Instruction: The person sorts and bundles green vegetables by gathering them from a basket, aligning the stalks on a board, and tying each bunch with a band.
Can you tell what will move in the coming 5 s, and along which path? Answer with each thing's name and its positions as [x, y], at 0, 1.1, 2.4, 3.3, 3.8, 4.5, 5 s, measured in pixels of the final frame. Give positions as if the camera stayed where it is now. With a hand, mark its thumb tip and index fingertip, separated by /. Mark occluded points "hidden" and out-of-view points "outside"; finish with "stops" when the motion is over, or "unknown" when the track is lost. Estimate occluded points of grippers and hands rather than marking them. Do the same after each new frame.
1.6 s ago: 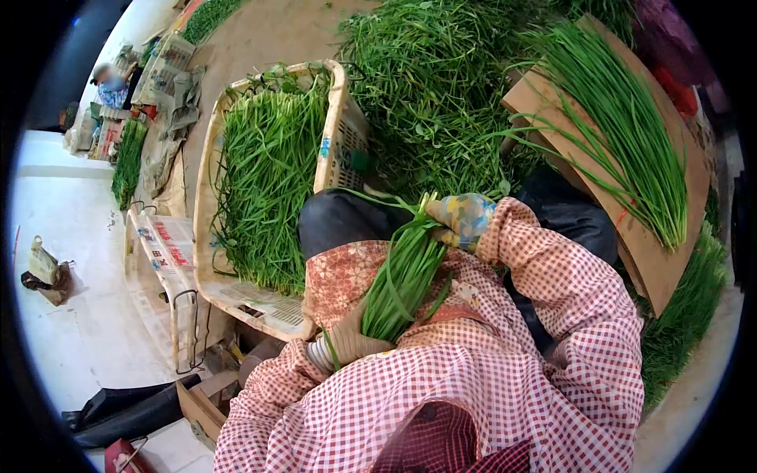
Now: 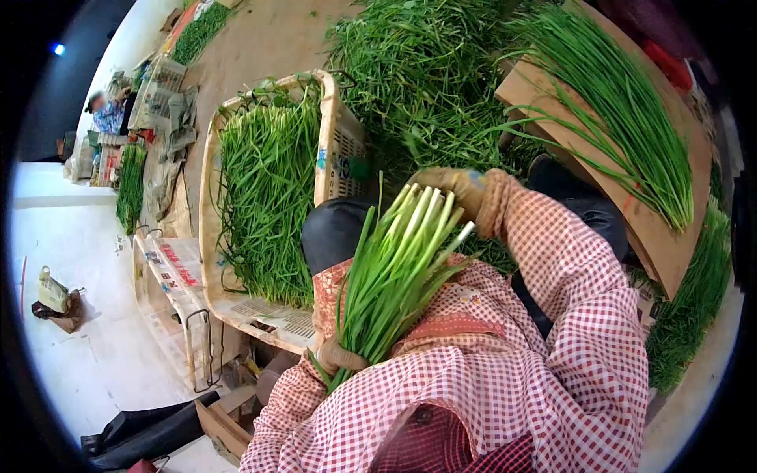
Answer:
bunch of green chives: [388, 284] [391, 277] [396, 277] [366, 274] [378, 276] [328, 283] [398, 282]
left hand: [365, 371]/[386, 319] [385, 358]/[386, 302] [383, 346]/[385, 288] [341, 353]/[363, 322] [347, 359]/[370, 325] [331, 365]/[339, 317] [395, 366]/[381, 291]
right hand: [411, 192]/[402, 181] [425, 233]/[419, 218] [412, 229]/[406, 222] [447, 280]/[435, 239] [422, 224]/[411, 203] [482, 116]/[468, 81] [457, 220]/[408, 153]

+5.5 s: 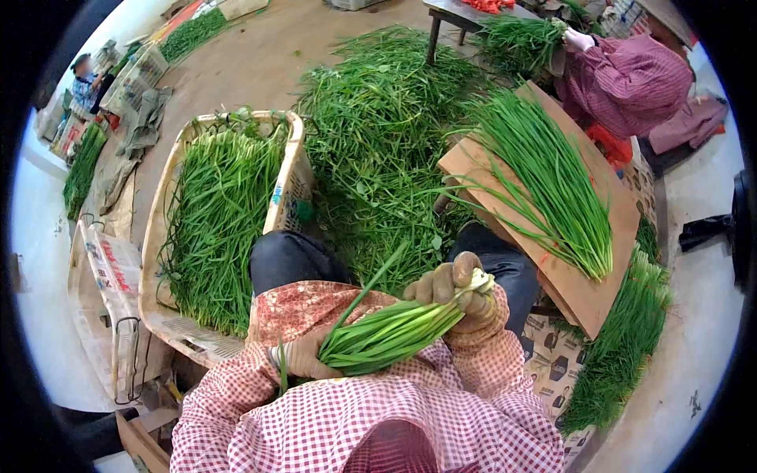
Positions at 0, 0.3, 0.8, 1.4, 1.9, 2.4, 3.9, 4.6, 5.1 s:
bunch of green chives: [396, 331] [417, 249] [402, 135] [343, 187] [364, 156] [364, 139] [334, 179] [342, 190] [357, 184]
left hand: [361, 386]/[396, 327] [325, 303]/[327, 194] [399, 375]/[446, 304] [376, 196]/[417, 177] [415, 186]/[434, 168] [411, 190]/[417, 176] [376, 249]/[383, 229] [383, 236]/[394, 234] [428, 270]/[427, 258]
right hand: [475, 302]/[461, 281] [579, 177]/[557, 160] [475, 49]/[504, 37] [459, 219]/[463, 206] [483, 223]/[474, 209] [412, 243]/[421, 199] [436, 44]/[435, 36] [395, 204]/[408, 221] [389, 250]/[405, 238]

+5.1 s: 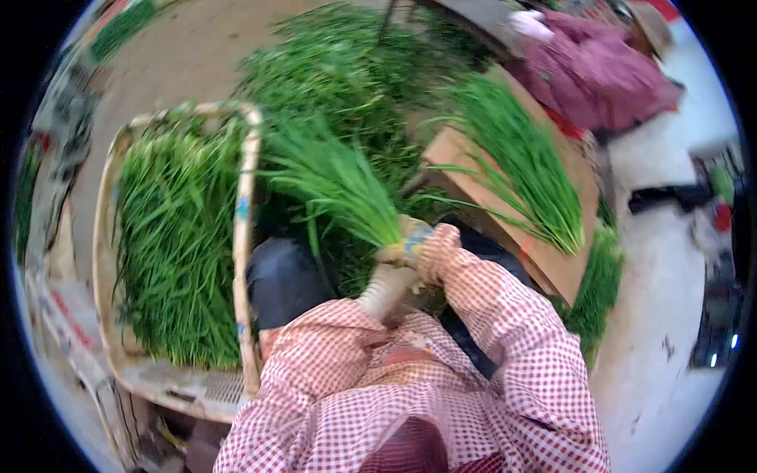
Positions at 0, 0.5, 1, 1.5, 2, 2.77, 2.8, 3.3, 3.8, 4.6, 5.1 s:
bunch of green chives: [337, 187] [353, 251] [536, 159] [528, 159] [529, 160] [524, 154] [524, 154] [536, 160] [537, 180] stops
left hand: [423, 271]/[416, 258] [342, 245]/[376, 229] [554, 145]/[563, 143] [486, 50]/[477, 32] [555, 219]/[551, 203] [433, 87]/[428, 66] [446, 88]/[445, 63] [555, 231]/[581, 200] [547, 229]/[567, 192] [546, 230]/[560, 195] [549, 224]/[567, 184]
right hand: [386, 259]/[397, 242] [403, 298]/[401, 282] [566, 222]/[566, 205] [564, 219]/[567, 200] [565, 225]/[564, 205] [560, 221]/[561, 195] [559, 221]/[560, 195] [559, 229]/[560, 202] [593, 240]/[601, 229] [560, 229]/[561, 190] [559, 229]/[569, 194]

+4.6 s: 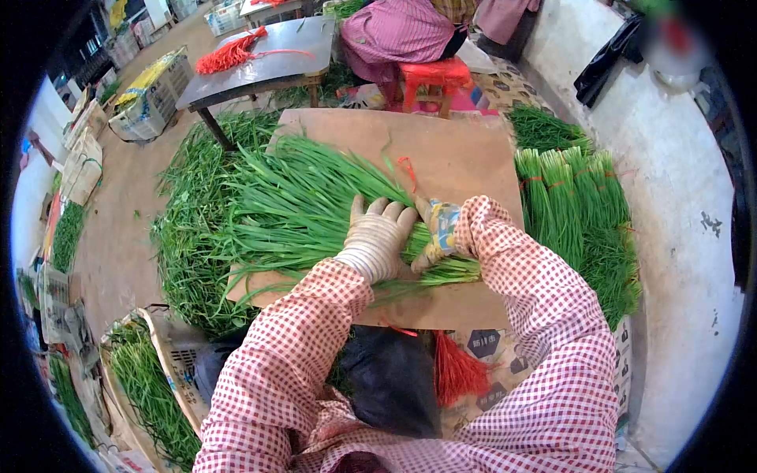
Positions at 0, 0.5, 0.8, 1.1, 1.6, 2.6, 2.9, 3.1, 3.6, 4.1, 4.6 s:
left hand: [409, 273]/[407, 214] [403, 268]/[413, 190] [399, 269]/[413, 194] stops
right hand: [414, 271]/[408, 205] [427, 261]/[423, 201] [482, 219]/[474, 202] [454, 250]/[444, 234] [520, 327]/[513, 311] [509, 256]/[501, 238] [491, 322]/[486, 305] [459, 310]/[465, 295] [455, 278]/[455, 274] [486, 386]/[490, 373] [420, 240]/[428, 197]

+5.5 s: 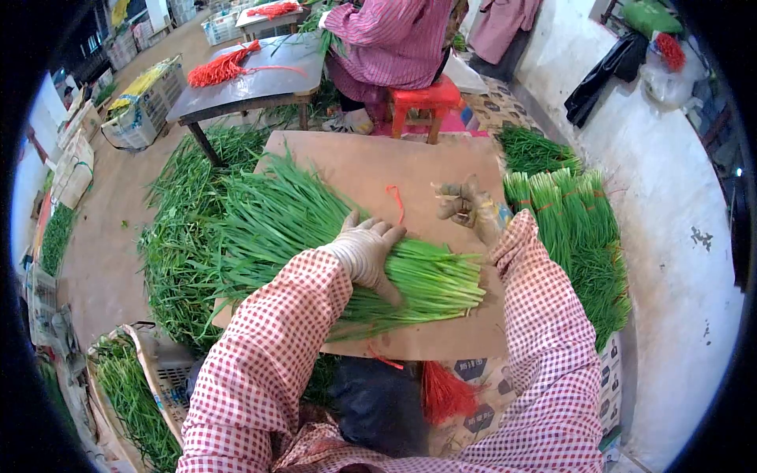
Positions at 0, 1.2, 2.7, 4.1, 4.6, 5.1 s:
bunch of green chives: [337, 248] [320, 249] [326, 255] [304, 246] [301, 247] [299, 249]
red tie band: [395, 200] [425, 223] [389, 265] [395, 268] [387, 275] [367, 284]
left hand: [391, 302]/[397, 225] [396, 301]/[390, 241] [398, 301]/[400, 236] stops
right hand: [461, 179]/[438, 188] [435, 193]/[443, 189] [384, 388]/[387, 382] [415, 256]/[423, 214] [400, 258]/[416, 227] [380, 256]/[384, 257]

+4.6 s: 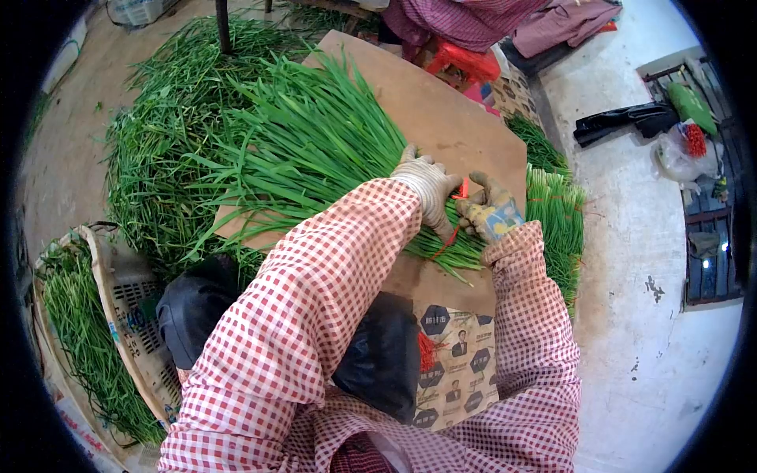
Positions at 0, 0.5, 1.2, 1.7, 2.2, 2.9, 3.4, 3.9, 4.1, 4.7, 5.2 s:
bunch of green chives: [349, 160] [345, 161] [374, 173] [381, 171] [382, 171] [412, 178] [402, 177] [442, 273] [543, 226] [566, 138] [362, 177]
red tie band: [458, 215] [451, 218] [449, 227] [475, 252] [461, 227] [455, 217] [459, 208] [467, 347] [464, 326] [454, 264] [444, 217]
left hand: [445, 242]/[450, 182] [446, 239]/[449, 182] [428, 254]/[465, 196] [428, 238]/[455, 189] [427, 250]/[456, 192] [462, 272]/[445, 251] [417, 380]/[424, 368] [465, 337]/[466, 301] [529, 329]/[519, 274] [523, 242]/[513, 201] [156, 157]/[165, 153]
right hand: [456, 202]/[470, 178] [465, 196]/[453, 197] [510, 215]/[505, 219] [455, 313]/[445, 311] [441, 254]/[472, 190] [449, 212]/[440, 199] [437, 240]/[433, 208] [451, 362]/[445, 306] [510, 373]/[545, 270] [534, 271]/[534, 185] [431, 239]/[446, 181]

